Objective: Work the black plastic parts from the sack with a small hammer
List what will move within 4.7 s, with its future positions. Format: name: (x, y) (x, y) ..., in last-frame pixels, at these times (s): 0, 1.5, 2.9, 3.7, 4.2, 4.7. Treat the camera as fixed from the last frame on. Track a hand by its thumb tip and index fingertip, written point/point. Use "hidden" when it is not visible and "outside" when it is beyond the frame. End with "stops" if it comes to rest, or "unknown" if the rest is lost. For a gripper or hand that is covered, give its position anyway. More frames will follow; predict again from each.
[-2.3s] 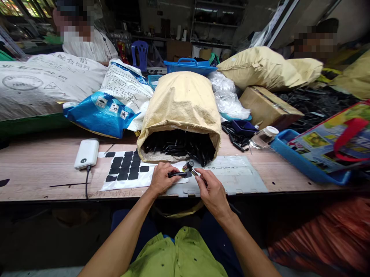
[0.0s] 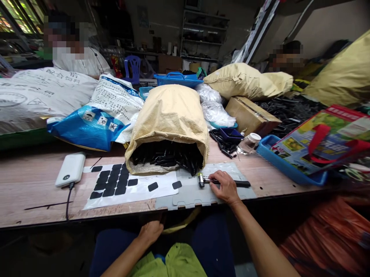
small hammer with black handle: (223, 182) (223, 182) (199, 193) (237, 189) stops
black plastic part: hidden (167, 181) (169, 186) (170, 185) (174, 226) hidden
left hand: (161, 219)/(165, 214) (169, 179)/(166, 181) (169, 188)/(170, 184) (169, 187)/(169, 184) (171, 227)/(176, 223) (159, 223)/(161, 214)
right hand: (212, 182)/(210, 180) (212, 182)/(210, 180) (186, 186)/(179, 179) (224, 176)/(222, 172) stops

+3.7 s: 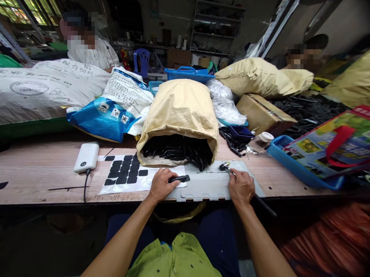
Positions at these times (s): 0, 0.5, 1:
black plastic part: (179, 178) (183, 217) hidden
left hand: (178, 180)/(178, 177) (181, 217)/(185, 214) (167, 213)/(169, 205)

